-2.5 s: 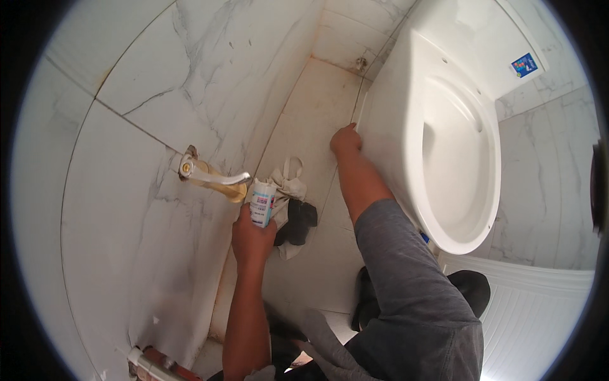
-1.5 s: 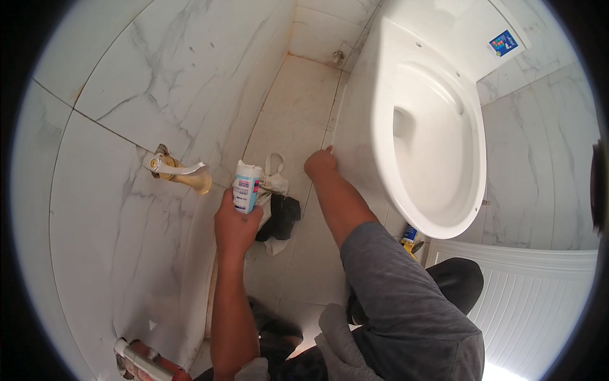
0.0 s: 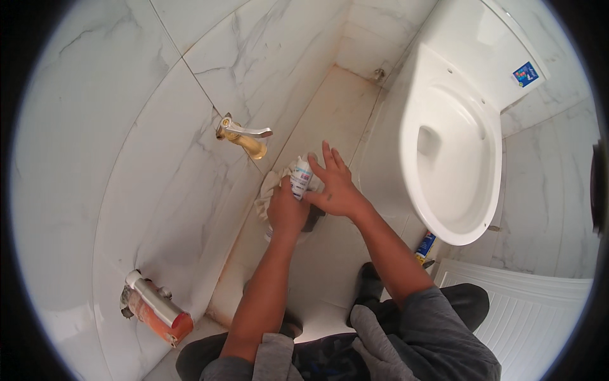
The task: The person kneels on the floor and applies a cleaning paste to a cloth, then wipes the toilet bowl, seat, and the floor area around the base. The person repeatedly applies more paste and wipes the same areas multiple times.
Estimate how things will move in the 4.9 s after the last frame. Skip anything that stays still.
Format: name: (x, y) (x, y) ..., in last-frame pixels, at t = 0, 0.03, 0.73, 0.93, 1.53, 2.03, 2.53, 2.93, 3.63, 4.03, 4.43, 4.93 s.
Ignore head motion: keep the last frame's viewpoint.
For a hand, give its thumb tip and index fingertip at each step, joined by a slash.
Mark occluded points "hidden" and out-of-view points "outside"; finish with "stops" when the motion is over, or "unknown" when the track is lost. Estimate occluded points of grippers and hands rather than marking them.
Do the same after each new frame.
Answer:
white sealant tube: (299, 185) (298, 183) (299, 179) (289, 179) (281, 188) (283, 187) (292, 181) (297, 180) (298, 185) (292, 185) (297, 182) (280, 185)
left hand: (305, 194)/(289, 179) (303, 194)/(288, 180) (304, 191)/(288, 175) (295, 190)/(278, 177) (291, 197)/(272, 185) (290, 196)/(274, 185) (296, 194)/(279, 182) (300, 195)/(286, 184) (305, 194)/(289, 185) (293, 196)/(279, 185) (296, 198)/(282, 186) (285, 197)/(268, 184)
right hand: (307, 196)/(311, 154) (308, 197)/(311, 156) (312, 169)/(311, 149) (306, 189)/(304, 170) (349, 163)/(361, 147) (360, 171)/(362, 171) (362, 200)/(366, 178) (371, 220)/(368, 206) (304, 186)/(313, 153) (302, 193)/(306, 170) (291, 195)/(311, 162) (342, 220)/(348, 204)

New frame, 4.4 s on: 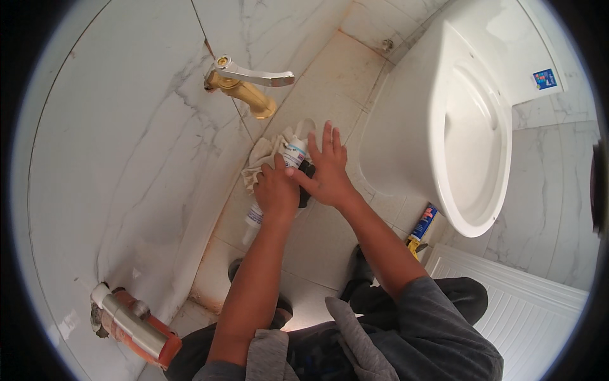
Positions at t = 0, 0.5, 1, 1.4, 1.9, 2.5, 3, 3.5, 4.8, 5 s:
white sealant tube: (293, 157) (273, 163) (271, 171) (282, 177) (284, 175) (282, 177) (272, 200) (282, 199) (279, 188) (274, 184)
left hand: (291, 175)/(276, 161) (279, 174)/(260, 159) (277, 185)/(260, 173) (281, 192)/(266, 183) (280, 191)/(264, 184) (281, 190)/(265, 181) (278, 183)/(262, 176) (289, 182)/(275, 174) (279, 191)/(260, 185) (274, 194)/(254, 186)
right hand: (288, 173)/(312, 136) (338, 201)/(344, 184) (300, 207)/(298, 180) (296, 211)/(292, 185) (295, 210)/(290, 180) (357, 184)/(361, 160) (365, 167)/(368, 170) (373, 192)/(369, 168) (316, 215)/(305, 191) (289, 217)/(289, 186)

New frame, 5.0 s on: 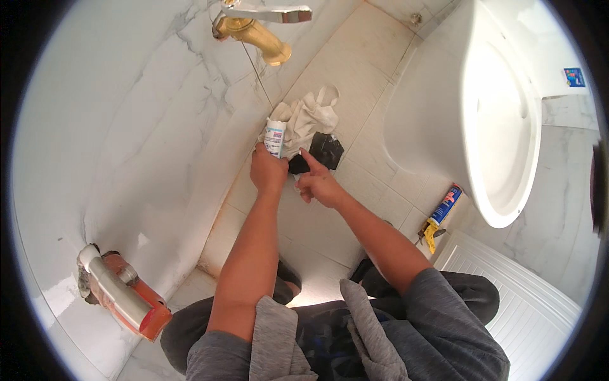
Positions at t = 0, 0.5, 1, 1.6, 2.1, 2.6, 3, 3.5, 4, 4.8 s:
white sealant tube: (273, 142) (279, 141) (276, 146) (240, 215) (227, 208) (229, 215) stops
white and black cloth: (304, 136) (304, 136) (304, 136) (301, 144) (302, 141) (307, 143) (299, 141) (303, 144) (316, 189) (342, 206)
left hand: (285, 159)/(265, 150) (284, 159)/(267, 148) (283, 161)/(263, 151) (238, 227)/(229, 214) (230, 231)/(221, 226) (274, 138)/(261, 135) (262, 146)/(264, 153) (255, 140)/(258, 138) (290, 137)/(308, 138) (362, 158)/(365, 149)
right hand: (299, 184)/(302, 152) (301, 178)/(305, 151) (315, 231)/(315, 227) (328, 115)/(326, 104) (328, 119)/(332, 114) (347, 145)/(351, 135) (323, 125)/(322, 115) (329, 112)/(328, 110) (331, 199)/(327, 202) (358, 218)/(359, 214)

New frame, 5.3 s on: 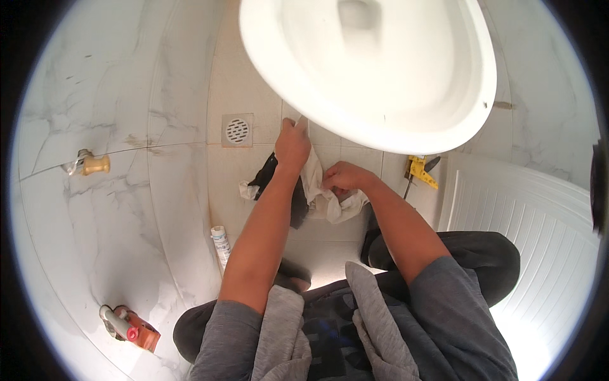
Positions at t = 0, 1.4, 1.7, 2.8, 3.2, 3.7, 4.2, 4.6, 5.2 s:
left hand: (301, 130)/(301, 120) (321, 135)/(315, 118) (328, 139)/(323, 120) (304, 150)/(304, 133) (301, 138)/(302, 135) (319, 134)/(317, 123) (318, 137)/(317, 128) (315, 135)/(319, 133) (281, 98)/(309, 106)
right hand: (323, 186)/(329, 189) (326, 168)/(331, 157) (329, 175)/(333, 169) (333, 173)/(335, 167) (329, 163)/(335, 171) (341, 142)/(344, 132) (335, 132)/(328, 135) (330, 136)/(329, 136) (340, 144)/(335, 140)

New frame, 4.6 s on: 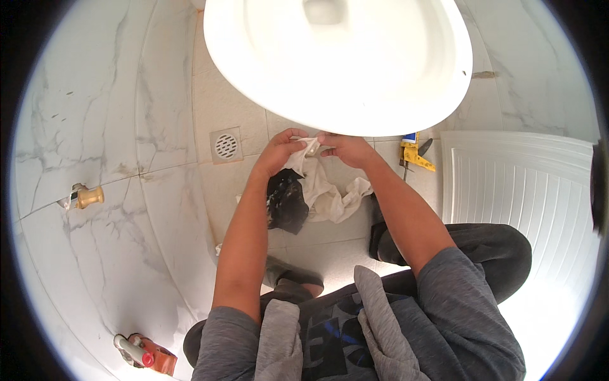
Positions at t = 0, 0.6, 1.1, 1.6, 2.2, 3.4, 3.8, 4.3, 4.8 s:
left hand: (304, 138)/(308, 136) (265, 106)/(294, 110) (285, 122)/(292, 122) (308, 144)/(305, 146) (304, 142)/(309, 141) (307, 143)/(313, 144) (314, 141)/(309, 138) (313, 132)/(314, 131) (286, 154)/(286, 146)
right hand: (319, 136)/(318, 136) (330, 144)/(325, 140) (327, 146)/(325, 145) (326, 138)/(324, 143) (330, 150)/(323, 154) (325, 152)/(317, 150) (320, 141)/(324, 139) (327, 133)/(321, 133) (342, 141)/(342, 140)

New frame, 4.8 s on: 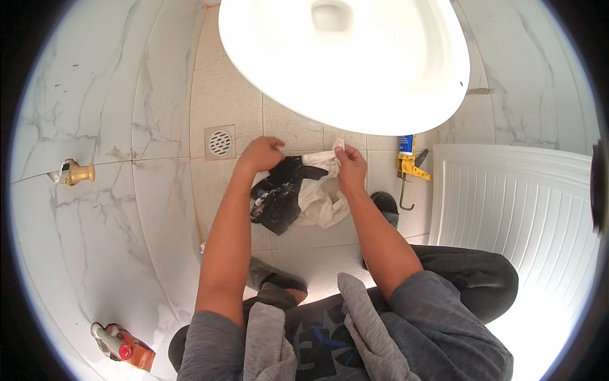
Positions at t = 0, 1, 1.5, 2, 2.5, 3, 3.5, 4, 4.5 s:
white and black cloth: (301, 190) (315, 191) (317, 191) (313, 194) (310, 196) (308, 196) (306, 196) (303, 200) (311, 196)
left hand: (282, 154)/(282, 145) (304, 175)/(304, 172) (304, 176)/(305, 175) (292, 182)/(295, 181) (290, 186)/(290, 184) (286, 189)/(288, 187) (283, 192)/(286, 190) (283, 192)/(283, 191) (297, 185)/(298, 184)
right hand: (339, 147)/(339, 146) (343, 137)/(350, 124) (338, 136)/(341, 124) (332, 139)/(334, 126) (324, 142)/(327, 128) (319, 144)/(322, 127) (311, 142)/(314, 128) (303, 139)/(305, 126) (336, 145)/(338, 135)

